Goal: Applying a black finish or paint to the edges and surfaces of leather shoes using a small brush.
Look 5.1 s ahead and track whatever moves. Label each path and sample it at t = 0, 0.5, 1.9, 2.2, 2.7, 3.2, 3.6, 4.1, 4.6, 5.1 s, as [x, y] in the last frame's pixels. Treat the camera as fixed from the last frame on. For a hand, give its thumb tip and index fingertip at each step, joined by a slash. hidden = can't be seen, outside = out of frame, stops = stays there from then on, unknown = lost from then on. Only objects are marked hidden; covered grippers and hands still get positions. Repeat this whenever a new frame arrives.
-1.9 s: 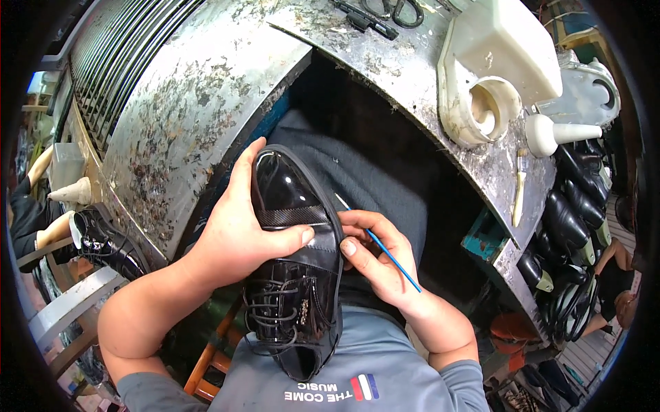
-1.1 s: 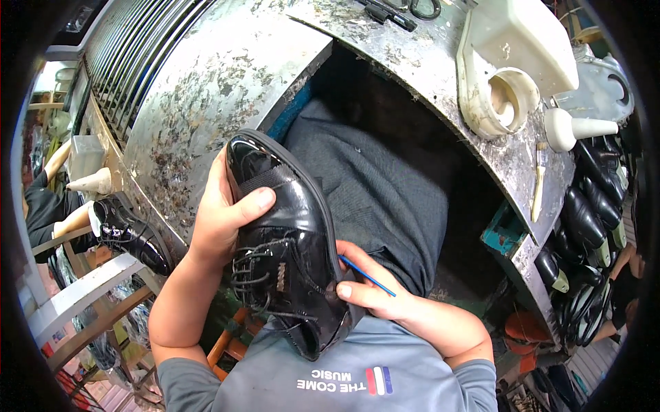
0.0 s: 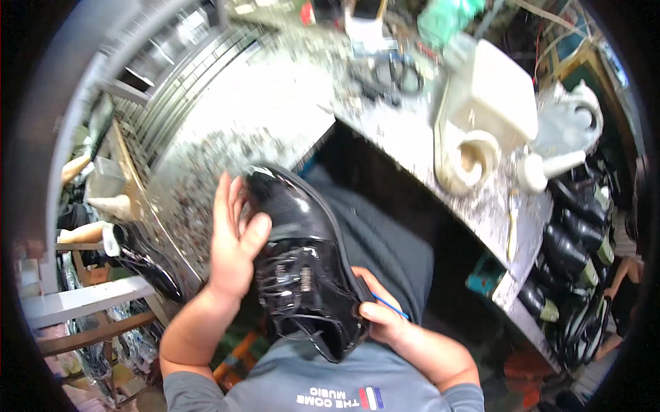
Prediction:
black patent lace-up shoe: [301, 263] [318, 224] [272, 1] [268, 1] outside outside outside [270, 6] [277, 4] outside
thin blue paintbrush: [387, 305] [370, 256] [377, 228] [376, 223] [375, 219] [378, 229] [383, 229] [394, 220] [399, 223] [408, 247]
left hand: [268, 222]/[227, 175] [317, 290]/[296, 264] [265, 20]/[259, 7] [270, 17]/[257, 4] outside outside [303, 8]/outside [280, 28]/[270, 29] [285, 17]/[266, 21] [271, 152]/[253, 125]
right hand: [363, 306]/[338, 271] [349, 249]/[337, 216] [356, 246]/[358, 221] [355, 241]/[359, 220] [356, 236]/[358, 215] [357, 242]/[359, 222] [360, 241]/[362, 221] [373, 232]/[376, 211] [375, 236]/[379, 214] [384, 256]/[389, 225]

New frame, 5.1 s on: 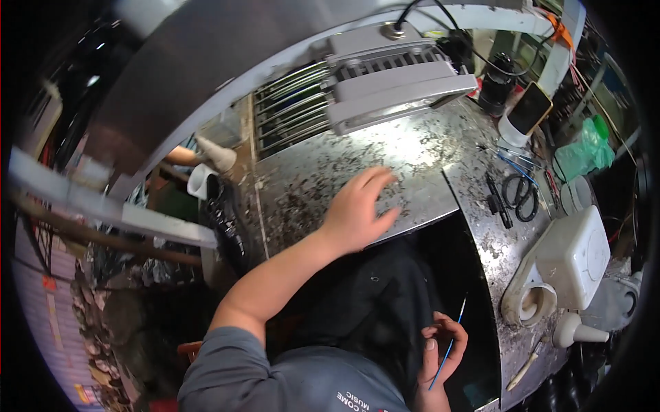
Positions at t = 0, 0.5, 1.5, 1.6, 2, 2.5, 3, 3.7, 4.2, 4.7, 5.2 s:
black patent lace-up shoe: [225, 221] [226, 234] [378, 382] [374, 372] [349, 370] [341, 374] [347, 377] [341, 373] [337, 376] stops
thin blue paintbrush: [450, 344] [422, 374] [455, 383] [447, 373] [437, 371] [432, 374] [493, 401] [547, 359] [436, 383] [427, 383] [425, 383]
left hand: [393, 210]/[390, 178] [230, 204]/[215, 200] [330, 361]/[345, 347] [383, 342]/[394, 329] [379, 364]/[376, 376] [367, 371]/[371, 379] [375, 370]/[376, 379] [371, 367]/[372, 374] [369, 373]/[370, 379] stops
right hand: [429, 341]/[447, 320] [400, 373]/[417, 355] [459, 388]/[457, 363] [450, 374]/[447, 353] [421, 367]/[439, 350] [413, 371]/[432, 355] [495, 383]/[498, 359] [547, 340]/[546, 332] [414, 377]/[413, 374] [403, 378]/[402, 374] [404, 378]/[404, 375]

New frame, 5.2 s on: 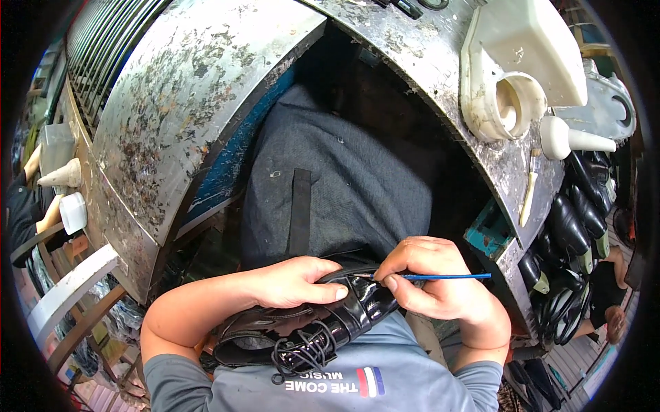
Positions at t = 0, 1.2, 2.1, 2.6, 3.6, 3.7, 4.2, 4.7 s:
black patent lace-up shoe: [309, 321] [312, 325] [281, 244] [302, 240] [295, 255] stops
thin blue paintbrush: [425, 276] [420, 285] [445, 226] [384, 227] [553, 192] [553, 188] [549, 194] [403, 279]
left hand: [347, 294]/[352, 294] [349, 298]/[350, 295] [256, 191]/[321, 203] [276, 225]/[285, 159] [304, 213]/[278, 154] [305, 213]/[279, 154] [311, 208]/[284, 153] [305, 207]/[286, 159]
right hand: [392, 282]/[388, 278] [385, 288]/[380, 283] [438, 217]/[416, 188] [352, 232]/[353, 197] [543, 177]/[541, 163] [540, 170]/[538, 158] [543, 175]/[540, 160] [380, 265]/[379, 250]

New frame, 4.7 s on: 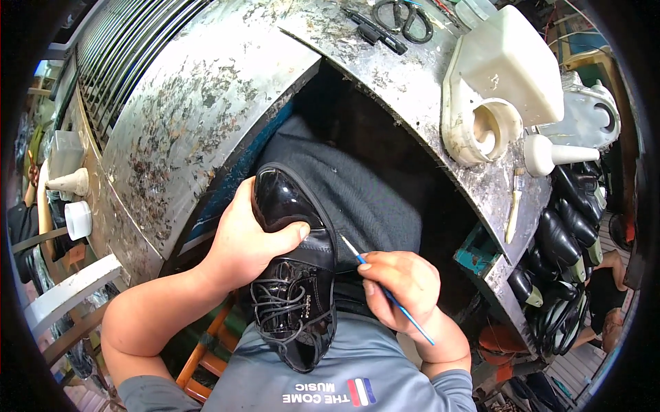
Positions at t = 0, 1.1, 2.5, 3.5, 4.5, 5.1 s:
black patent lace-up shoe: [294, 268] [292, 267] [286, 268] [285, 276] [303, 225] [335, 311]
thin blue paintbrush: [388, 291] [367, 290] [361, 254] [393, 282] [531, 178] hidden
left hand: [301, 227]/[284, 185] [303, 230]/[280, 189] [290, 232]/[276, 189] [271, 227]/[263, 183] [227, 146]/[252, 148] [138, 203]/[140, 185]
right hand: [367, 280]/[366, 265] [354, 275]/[348, 262] [317, 258]/[313, 230] [349, 291]/[358, 252] [358, 285]/[399, 214] [499, 340]/[511, 212]

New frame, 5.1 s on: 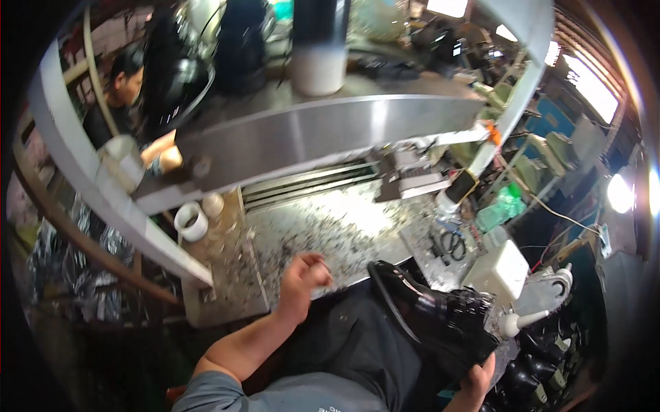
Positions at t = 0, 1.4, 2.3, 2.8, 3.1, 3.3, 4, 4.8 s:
black patent lace-up shoe: [425, 157] [425, 157] [425, 157] [303, 228] [304, 232] [289, 227] [273, 226] [273, 226]
black patent lace-up shoe: [435, 317] [289, 238] [277, 228] [261, 232] stops
black leather lace-up shoe: hidden hidden hidden hidden [350, 227] [327, 224] [308, 223] [308, 223]
glossy black dress shoe: [436, 45] [436, 45] [436, 45] [436, 45] [436, 45] [436, 45] [436, 45] [540, 220]
left hand: [318, 272]/[319, 265] [309, 290]/[299, 287] [302, 284]/[287, 251] [315, 287]/[310, 260] [315, 283]/[310, 269] [299, 282]/[293, 267] [270, 284]/[265, 256] [296, 285]/[297, 269]
right hand: [472, 367]/[476, 329] [386, 159]/[385, 158] [406, 201]/[411, 177] [409, 212]/[413, 204] [358, 280]/[360, 265] [337, 282]/[336, 266] [448, 73]/[481, 42] [537, 309]/[565, 290]

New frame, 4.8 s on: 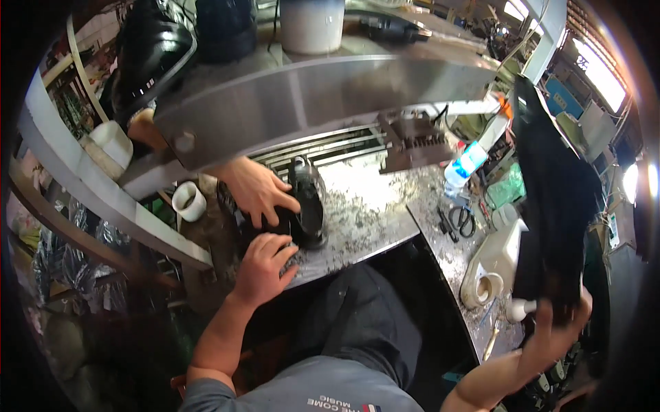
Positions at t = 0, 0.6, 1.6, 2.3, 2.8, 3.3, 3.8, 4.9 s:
glossy black dress shoe: [552, 201] [407, 309] [232, 211] [234, 182] [234, 182] hidden hidden hidden
flat brush with pale wooden handle: [492, 338] [492, 338] [492, 338] [492, 338] [489, 339] [492, 333] [490, 334] [538, 319]
left hand: [293, 268]/[293, 251] [260, 248]/[259, 244] [233, 233]/[220, 219] [303, 257]/[305, 245] [393, 293]/[397, 290] [232, 119]/[181, 70] [404, 345]/[416, 344] [393, 321]/[397, 319]
right hand: [546, 297]/[575, 279] [441, 369]/[459, 339] [238, 224]/[237, 198] [359, 310]/[364, 293] [482, 350]/[496, 345] [487, 337]/[497, 333] [489, 340]/[491, 336] [530, 325]/[533, 320]

